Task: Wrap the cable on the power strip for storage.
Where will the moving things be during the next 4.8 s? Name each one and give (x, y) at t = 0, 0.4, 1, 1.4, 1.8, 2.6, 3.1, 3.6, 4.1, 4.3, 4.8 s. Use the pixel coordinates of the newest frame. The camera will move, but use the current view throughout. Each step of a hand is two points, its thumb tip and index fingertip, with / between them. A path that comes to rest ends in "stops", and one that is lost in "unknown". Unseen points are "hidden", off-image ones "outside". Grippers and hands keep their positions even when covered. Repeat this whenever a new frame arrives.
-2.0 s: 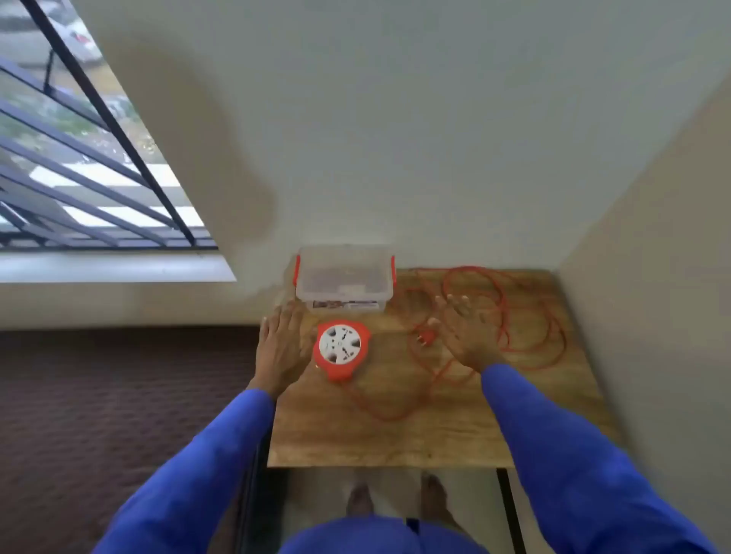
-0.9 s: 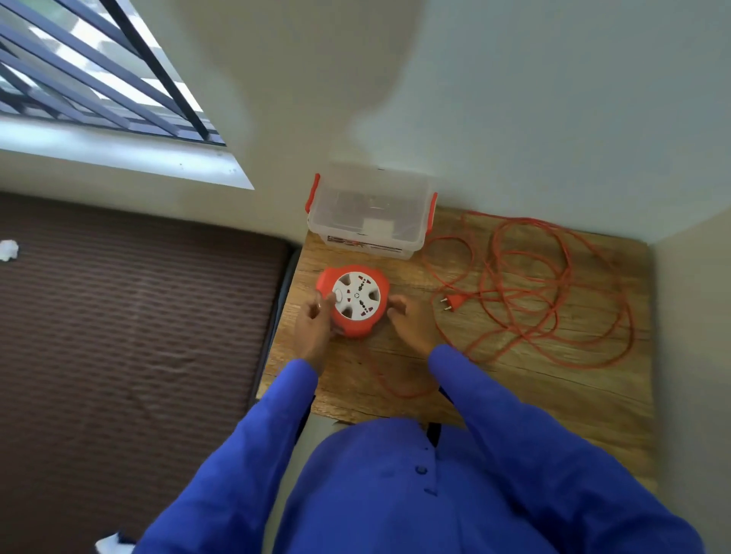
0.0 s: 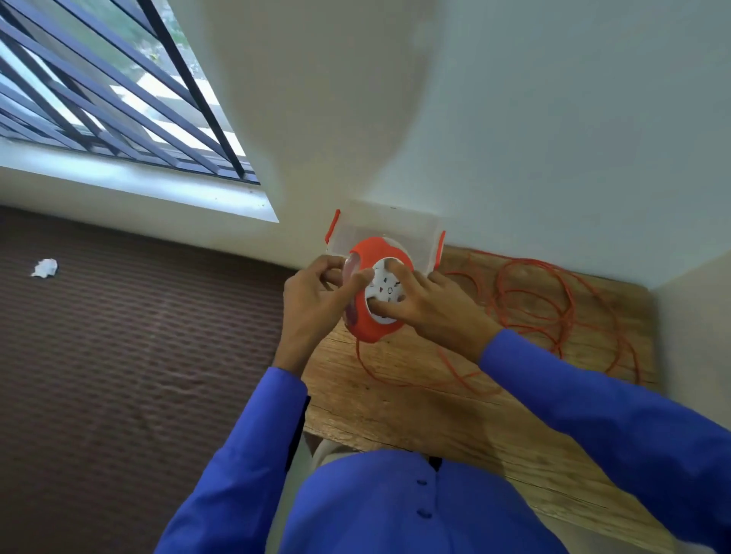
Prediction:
orange and white round power strip reel with cable: (377, 289) (376, 271) (377, 292) (385, 287) (384, 287) (403, 274) (390, 266) (415, 272) (393, 279) (401, 286) (418, 273)
left hand: (364, 268)/(351, 268) (340, 217)/(368, 237) (355, 261)/(419, 249) (387, 268)/(406, 236) (384, 268)/(406, 232) (412, 264)/(421, 232) (389, 242)/(413, 208) (434, 267)/(435, 240) (397, 259)/(417, 226) (413, 269)/(424, 253) (457, 295)/(421, 215)
right hand: (412, 313)/(375, 293) (428, 291)/(376, 280) (398, 304)/(363, 260) (383, 256)/(407, 275) (411, 264)/(429, 298) (409, 232)/(434, 277) (418, 283)/(397, 248) (427, 224)/(438, 278) (420, 290)/(404, 253) (420, 303)/(404, 254) (441, 256)/(438, 306)

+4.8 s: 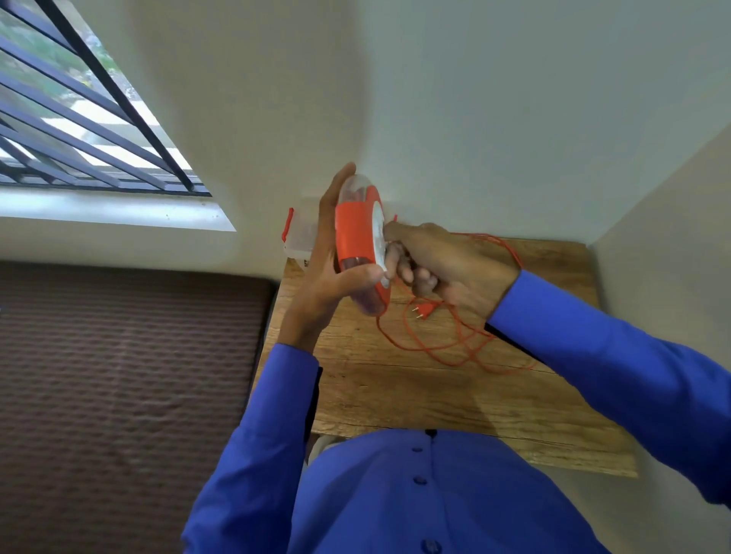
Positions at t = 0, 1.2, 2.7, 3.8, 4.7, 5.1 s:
orange and white round power strip reel with cable: (361, 244) (359, 231) (351, 251) (355, 253) (357, 265) (369, 268)
left hand: (396, 256)/(360, 193) (393, 259)/(349, 184) (341, 218)/(370, 201) (354, 220)/(380, 207) (352, 231)/(385, 224) (360, 229)/(397, 226)
right hand: (383, 229)/(385, 273) (377, 211)/(382, 262) (383, 259)/(350, 234) (384, 265)/(356, 238) (384, 266)/(356, 222) (385, 283)/(367, 236)

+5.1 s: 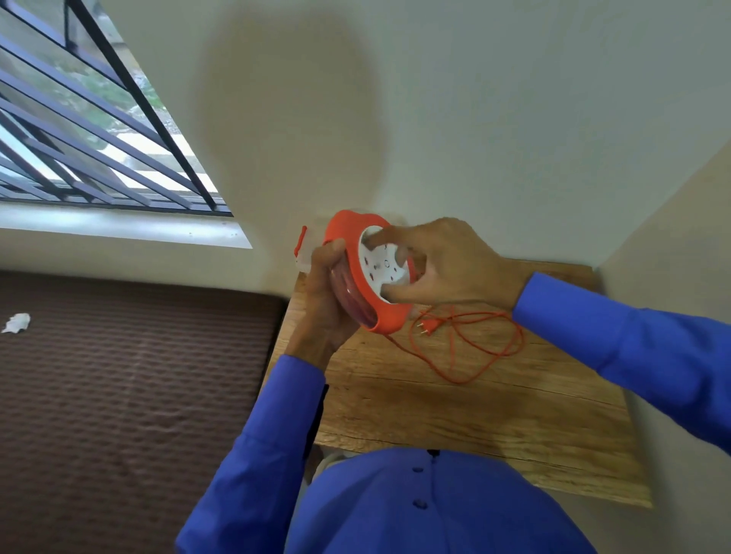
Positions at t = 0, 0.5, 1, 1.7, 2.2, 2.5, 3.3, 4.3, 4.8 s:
orange and white round power strip reel with cable: (369, 272) (368, 263) (379, 268) (366, 278) (373, 258) (370, 261) (385, 250) (373, 267) (375, 269)
left hand: (360, 233)/(397, 236) (379, 251)/(387, 237) (387, 249)/(399, 236) (352, 246)/(391, 234) (391, 251)/(380, 234) (387, 263)/(374, 235) (400, 246)/(390, 227) (353, 237)/(388, 221) unknown
right hand: (383, 286)/(368, 243) (387, 239)/(403, 258) (381, 262)/(383, 242) (392, 288)/(361, 258) (373, 218)/(390, 266) (385, 226)/(403, 274) (397, 211)/(405, 272) (368, 241)/(388, 250) unknown

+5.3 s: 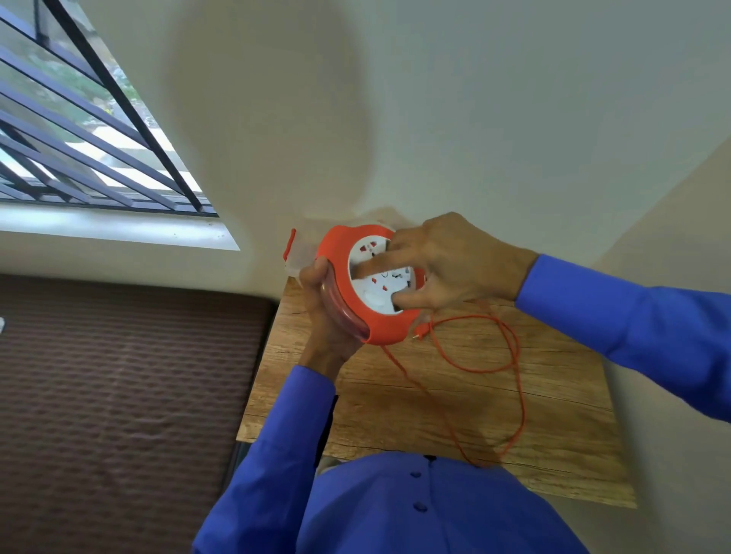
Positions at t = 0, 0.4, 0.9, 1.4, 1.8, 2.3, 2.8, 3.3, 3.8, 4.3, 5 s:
orange and white round power strip reel with cable: (370, 283) (360, 274) (350, 279) (367, 283) (366, 267) (362, 277) (376, 276) (377, 265) (376, 274) (379, 272) (373, 262)
left hand: (353, 254)/(405, 240) (343, 247)/(376, 227) (323, 244)/(371, 236) (338, 249)/(395, 238) (353, 240)/(373, 215) (338, 246)/(385, 233) (351, 238)/(410, 238) (370, 240)/(394, 226) (360, 240)/(406, 238) (370, 237)/(408, 234) (378, 235)/(393, 225)
right hand: (393, 286)/(365, 267) (348, 241)/(381, 261) (392, 282)/(357, 265) (393, 285)/(363, 279) (362, 231)/(403, 266) (394, 275)/(372, 258) (396, 285)/(360, 255) (376, 223)/(412, 266) (419, 282)/(378, 274) (383, 275)/(379, 244) (399, 235)/(406, 278)

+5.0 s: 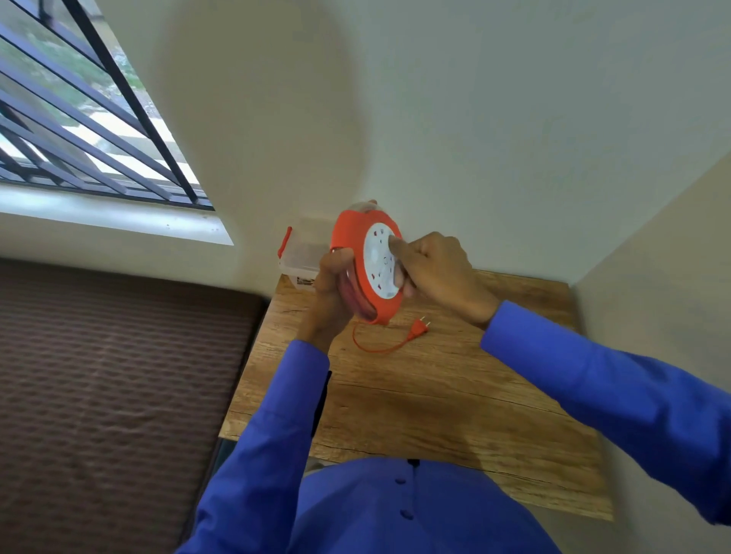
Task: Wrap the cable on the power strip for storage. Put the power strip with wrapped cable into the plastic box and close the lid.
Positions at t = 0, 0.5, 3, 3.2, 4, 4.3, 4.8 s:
orange and white round power strip reel with cable: (368, 264) (374, 280) (378, 293) (387, 303) (391, 345) stops
left hand: (375, 236)/(390, 229) (360, 244)/(401, 246) unknown
right hand: (395, 238)/(400, 282) (390, 296)/(363, 253) (392, 301)/(380, 275) (400, 320)/(382, 286) (414, 284)/(408, 286) (381, 253)/(384, 256) (389, 257)/(378, 265)

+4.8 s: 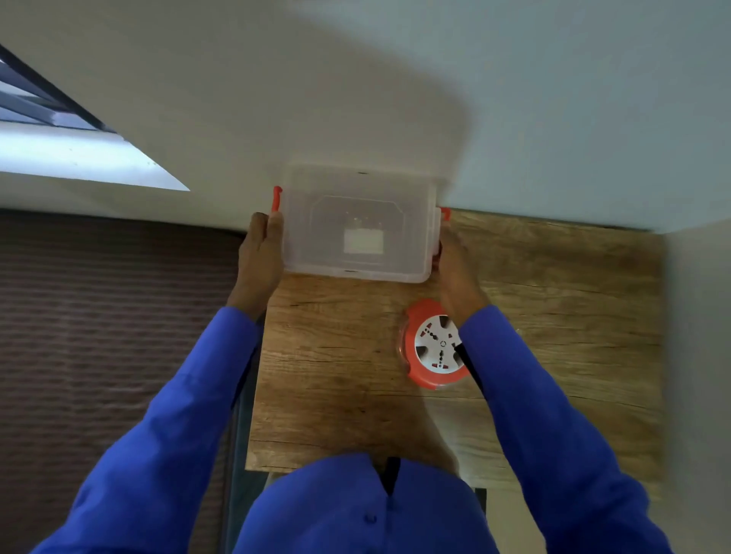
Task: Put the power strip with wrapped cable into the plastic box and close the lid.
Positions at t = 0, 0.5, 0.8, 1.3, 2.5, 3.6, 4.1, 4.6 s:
orange and white round power strip reel with cable: (437, 344) (437, 344) (437, 344) (434, 352) (363, 231) stops
clear plastic box lid: (360, 224) (357, 222) (356, 224) (302, 231) (249, 259) (379, 228) (371, 227) (369, 227)
left hand: (272, 212)/(281, 233) (260, 215)/(264, 222) (283, 240)/(281, 240) (236, 276)/(246, 272) (192, 318)/(208, 311) (309, 223)/(291, 216) (305, 222)/(295, 227) (295, 220)/(294, 232)
right hand: (439, 225)/(421, 235) (434, 222)/(424, 230) (432, 219)/(438, 226) (428, 367)/(450, 320) (362, 220)/(357, 198) (456, 231)/(454, 225) (438, 221)/(445, 201) (444, 218)/(446, 232)

